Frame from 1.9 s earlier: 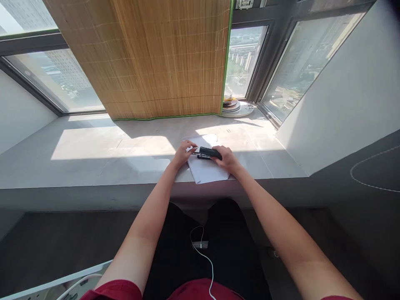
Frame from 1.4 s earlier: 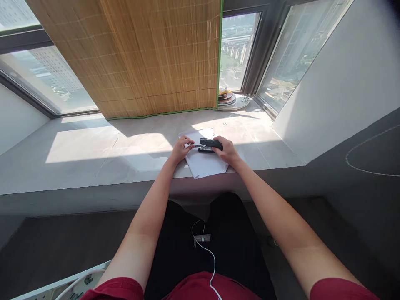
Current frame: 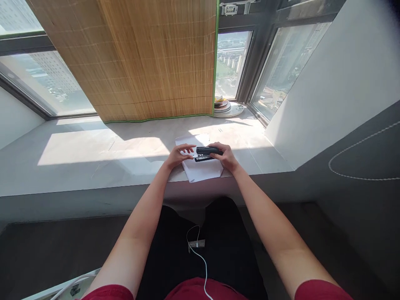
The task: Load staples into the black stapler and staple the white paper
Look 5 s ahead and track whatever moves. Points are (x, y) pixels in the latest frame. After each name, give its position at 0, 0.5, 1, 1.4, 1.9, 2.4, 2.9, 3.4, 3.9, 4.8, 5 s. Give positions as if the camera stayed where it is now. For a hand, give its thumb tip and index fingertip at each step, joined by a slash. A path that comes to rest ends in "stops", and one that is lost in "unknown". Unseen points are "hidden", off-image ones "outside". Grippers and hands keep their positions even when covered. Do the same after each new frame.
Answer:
black stapler: (209, 153) (205, 160) (230, 141) (227, 143) (228, 143) (225, 142) (226, 143) (225, 143) (225, 143) (229, 140) (229, 139)
left hand: (196, 156)/(196, 147) (198, 164)/(198, 153) (194, 152)/(194, 153) (195, 139)/(195, 138) (195, 135)/(197, 135) (210, 153)/(217, 151) stops
right hand: (209, 153)/(208, 148) (204, 162)/(202, 155) (231, 140)/(231, 136) (229, 143)/(225, 137) (228, 141)/(223, 136) (228, 142)/(219, 135) (229, 143)/(219, 136) (228, 143)/(219, 138) (227, 143)/(219, 139) (234, 140)/(228, 133) (234, 141)/(227, 133)

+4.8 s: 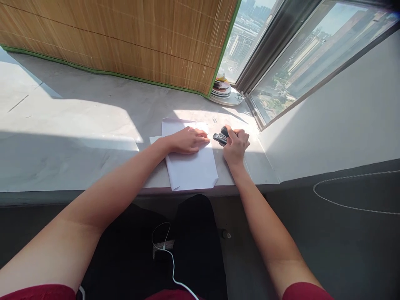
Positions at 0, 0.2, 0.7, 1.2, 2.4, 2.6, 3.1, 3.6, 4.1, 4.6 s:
black stapler: (222, 136) (222, 135) (220, 133) (184, 134) (214, 145) (215, 146) (216, 149) (155, 140) (127, 140) (124, 140)
white paper: (189, 155) (188, 155) (187, 152) (185, 152) (215, 160) (215, 157) (215, 161) (156, 155) (131, 157) (128, 157)
right hand: (229, 138)/(224, 127) (229, 139)/(223, 127) (226, 139)/(223, 125) (192, 142)/(186, 126) (221, 147)/(221, 136) (240, 144)/(235, 150) (210, 132)/(207, 125) (149, 123)/(147, 117) (125, 120)/(115, 117) (196, 122)/(195, 130)

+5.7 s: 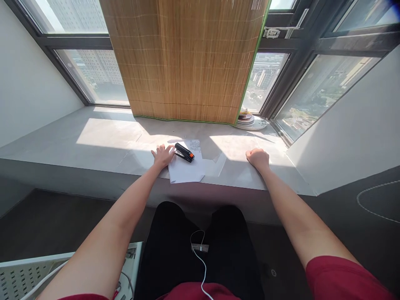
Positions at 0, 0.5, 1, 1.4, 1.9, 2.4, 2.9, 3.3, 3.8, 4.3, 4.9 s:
black stapler: (184, 152) (184, 152) (184, 152) (190, 153) (215, 155) (215, 155) (215, 156) (216, 158) (215, 159) (209, 156) (189, 162)
white paper: (186, 162) (186, 162) (186, 162) (191, 162) (215, 165) stops
left hand: (174, 150)/(173, 147) (174, 150)/(173, 147) (175, 150)/(174, 148) (183, 152)/(184, 154) (208, 154)/(209, 153) (199, 163)/(202, 156) (198, 162)/(202, 154) (199, 163)/(202, 154) (193, 150)/(198, 149) (171, 154)/(180, 146) (168, 157)/(178, 145)
right hand: (250, 152)/(251, 155) (250, 152)/(252, 155) (250, 151)/(252, 155) (250, 151)/(252, 155) (250, 151)/(252, 154) (250, 151)/(251, 154) (219, 162)/(221, 159) (225, 162)/(222, 154) (228, 154)/(228, 161) (211, 158)/(211, 155) (199, 163)/(192, 164)

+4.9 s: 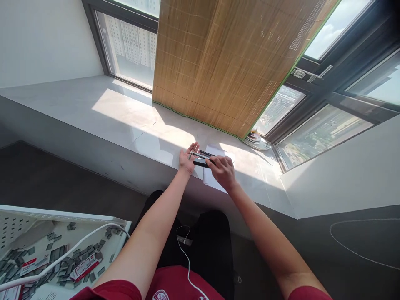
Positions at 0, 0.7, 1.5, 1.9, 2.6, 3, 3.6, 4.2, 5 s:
black stapler: (205, 159) (224, 163) (231, 164) stops
left hand: (181, 149)/(194, 141) (183, 148)/(195, 142) (183, 148)/(194, 142) (184, 148)/(193, 142) (191, 147)/(196, 145) (199, 136)/(199, 135) (196, 145)/(199, 144) (202, 146)/(203, 148) (213, 160)/(214, 160)
right hand: (212, 163)/(205, 161) (222, 162)/(228, 161) (213, 156)/(211, 158) (249, 156)/(247, 157) (237, 170)/(236, 173) (235, 170)/(233, 173) (236, 170)/(234, 173) (236, 168)/(235, 174) (226, 170)/(226, 163)

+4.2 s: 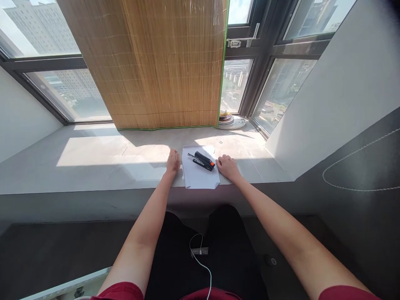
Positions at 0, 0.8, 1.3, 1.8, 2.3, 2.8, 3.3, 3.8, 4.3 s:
black stapler: (204, 161) (203, 162) (204, 162) (201, 169) (219, 155) (229, 154) (227, 152) (222, 151) (221, 151)
white paper: (200, 167) (200, 167) (200, 167) (200, 167) (200, 167) (204, 169) (208, 173) (208, 172) (211, 173)
left hand: (177, 154)/(179, 155) (192, 163)/(193, 162) (191, 162)/(194, 161) (198, 175)/(198, 162) (195, 165)/(193, 161) (199, 146)/(201, 147) (208, 146)/(209, 147) (214, 159)/(222, 158) (217, 162)/(221, 160)
right hand: (218, 160)/(220, 166) (209, 166)/(206, 159) (209, 165)/(207, 158) (206, 169)/(204, 165) (222, 157)/(223, 152) (233, 157)/(233, 151) (234, 157)/(232, 151) (233, 156)/(225, 147) (233, 158)/(224, 146)

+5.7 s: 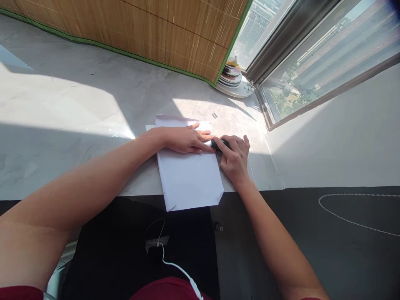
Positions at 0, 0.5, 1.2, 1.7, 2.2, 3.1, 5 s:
black stapler: (219, 145) (227, 142) (226, 138) (226, 136) (174, 134) (212, 139) hidden
white paper: (189, 163) (187, 162) (181, 158) (179, 156) (179, 156) (210, 159) hidden
left hand: (202, 150)/(208, 147) (200, 153)/(208, 149) (200, 148)/(207, 149) (106, 124)/(104, 112) (100, 129)/(92, 114) (100, 129)/(93, 117) (91, 125)/(90, 115)
right hand: (223, 152)/(212, 137) (234, 147)/(231, 129) (234, 147)/(233, 128) (232, 145)/(235, 129) (182, 145)/(178, 126) (211, 148)/(214, 135) unknown

